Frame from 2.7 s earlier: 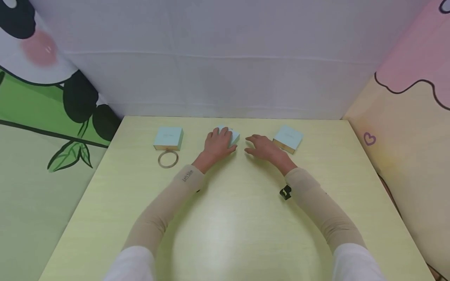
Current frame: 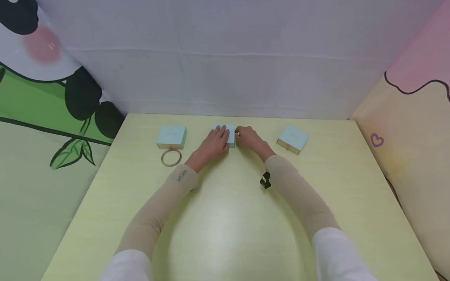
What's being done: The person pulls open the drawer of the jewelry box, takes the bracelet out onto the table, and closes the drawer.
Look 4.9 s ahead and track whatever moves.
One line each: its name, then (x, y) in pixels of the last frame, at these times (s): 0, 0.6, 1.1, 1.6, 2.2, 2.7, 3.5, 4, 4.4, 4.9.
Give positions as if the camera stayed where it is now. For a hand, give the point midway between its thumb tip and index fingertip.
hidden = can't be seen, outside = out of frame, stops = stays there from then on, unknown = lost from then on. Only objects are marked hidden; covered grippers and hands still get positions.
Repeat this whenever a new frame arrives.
metal bangle bracelet: hidden hidden (241, 135) (241, 135) (241, 135) (241, 135) (240, 134) (239, 134) (233, 149) (229, 159)
right hand: (229, 135) (231, 139) (244, 139) (248, 140) (250, 138) (232, 133) (228, 136) (229, 136) (226, 147) (221, 161)

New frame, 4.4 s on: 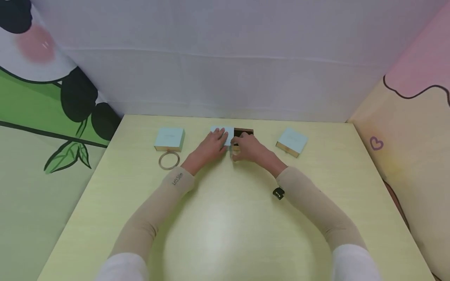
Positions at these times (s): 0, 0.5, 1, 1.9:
metal bangle bracelet: (233, 152) (230, 163) stops
right hand: (226, 150) (221, 164) (221, 165) (222, 161)

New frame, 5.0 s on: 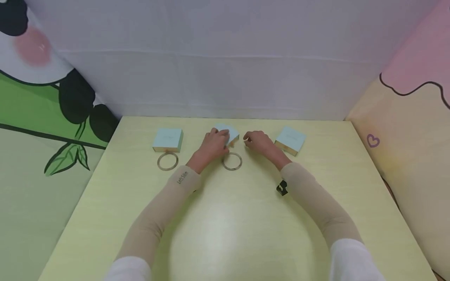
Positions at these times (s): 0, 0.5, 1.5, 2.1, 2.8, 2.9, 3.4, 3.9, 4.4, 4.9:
metal bangle bracelet: (232, 161) (232, 161) (215, 158) stops
left hand: (222, 141) (225, 146) (214, 143) (258, 147) (292, 146) (292, 146) (285, 148) (279, 146) (291, 147) (296, 146)
right hand: (238, 140) (241, 142) (254, 138) (294, 137) (308, 146) (308, 146) (303, 146) stops

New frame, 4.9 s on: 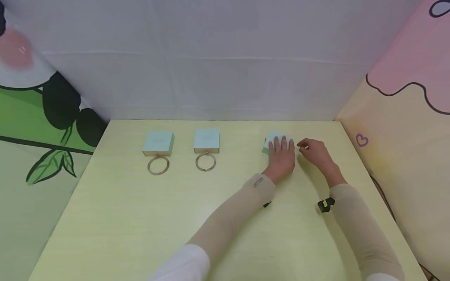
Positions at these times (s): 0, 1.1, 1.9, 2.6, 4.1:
left hand: (286, 148) (280, 150) (280, 151) (271, 146) (269, 142)

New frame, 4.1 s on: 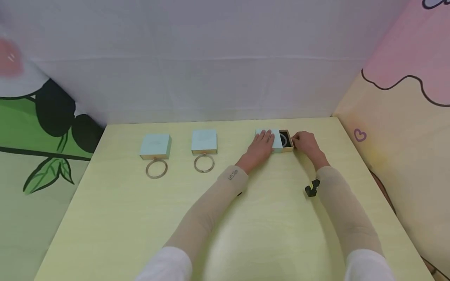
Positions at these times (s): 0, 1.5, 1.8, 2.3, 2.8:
right hand: (286, 139) (285, 133) (278, 136) stops

